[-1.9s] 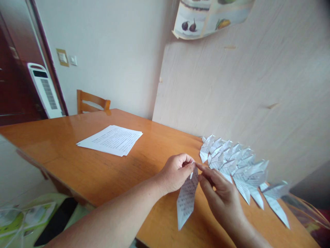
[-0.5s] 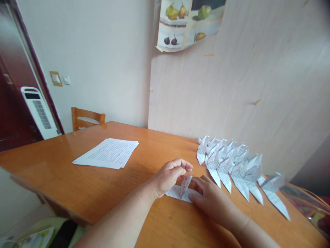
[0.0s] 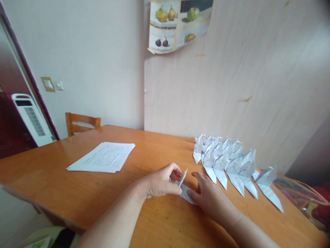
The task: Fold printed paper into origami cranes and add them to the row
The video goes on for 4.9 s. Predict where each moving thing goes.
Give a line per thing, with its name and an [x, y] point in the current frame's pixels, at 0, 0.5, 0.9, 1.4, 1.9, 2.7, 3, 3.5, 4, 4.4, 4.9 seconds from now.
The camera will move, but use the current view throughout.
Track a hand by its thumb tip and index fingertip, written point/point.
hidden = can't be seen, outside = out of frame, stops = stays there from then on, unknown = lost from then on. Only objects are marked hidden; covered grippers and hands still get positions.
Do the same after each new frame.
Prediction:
printed paper origami crane: [183, 187] [180, 189] [180, 189] [181, 181] [194, 165] [196, 165] [196, 164] [197, 165] [197, 164] [197, 163] [197, 161]
left hand: [181, 192]/[182, 177] [177, 187]/[181, 183] [178, 188]/[183, 184] [180, 180]/[182, 177] [191, 165]/[193, 164] [194, 165]/[194, 163] [194, 164]/[193, 162] [194, 163]/[194, 160] [194, 163]/[194, 161] [193, 161]/[192, 164] [194, 161]/[192, 164]
right hand: [193, 189]/[191, 175] [197, 180]/[196, 170] [210, 164]/[208, 162] [233, 155]/[230, 153] [236, 154]/[231, 152] [234, 154]/[229, 153] [234, 154]/[229, 152] [232, 155]/[229, 153] [227, 157]/[225, 156] [223, 158]/[221, 158] [200, 176]/[197, 175]

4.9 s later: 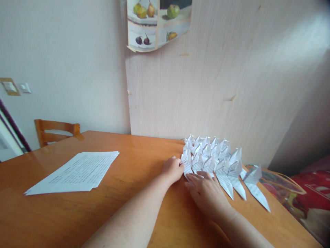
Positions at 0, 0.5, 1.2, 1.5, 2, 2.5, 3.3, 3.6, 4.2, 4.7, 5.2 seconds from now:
printed paper origami crane: [187, 165] [187, 166] [187, 166] [187, 166] [187, 165] [187, 166] [186, 164] [185, 163] [210, 182] [208, 188] [209, 189]
left hand: [183, 165]/[181, 169] [182, 165]/[181, 169] [183, 169]/[181, 169] [183, 168]/[181, 168] [184, 168]/[181, 168] [179, 166]/[181, 162] [182, 160]/[180, 161] [181, 155]/[180, 157] [207, 166]/[201, 169] [207, 159]/[209, 158] [208, 164]/[210, 163]
right hand: [189, 183]/[186, 181] [188, 189]/[186, 188] [188, 190]/[186, 187] [188, 189]/[185, 186] [188, 188]/[184, 182] [190, 184]/[184, 183] [190, 182]/[191, 191] [197, 170]/[196, 176] [216, 158]/[215, 163] [211, 164]/[209, 167] [211, 165]/[209, 168]

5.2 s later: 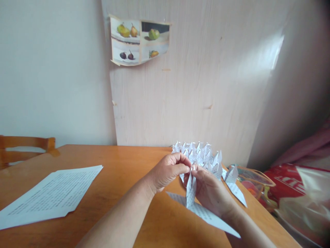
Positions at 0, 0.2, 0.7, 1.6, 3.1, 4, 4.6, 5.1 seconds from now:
printed paper origami crane: [191, 194] [192, 195] [188, 189] [182, 189] [177, 180] [172, 187] [170, 187] [170, 189]
left hand: [190, 170]/[191, 169] [191, 171]/[191, 170] [187, 166]/[188, 165] [181, 171]/[183, 168] [185, 154]/[183, 157] [190, 171]/[188, 175] [194, 171]/[188, 176] [194, 172]/[189, 177]
right hand: [192, 171]/[191, 174] [193, 172]/[190, 173] [193, 167]/[191, 172] [185, 177]/[177, 173] [180, 176]/[181, 172] [191, 169]/[191, 171] [194, 167]/[193, 172] [194, 166]/[193, 172]

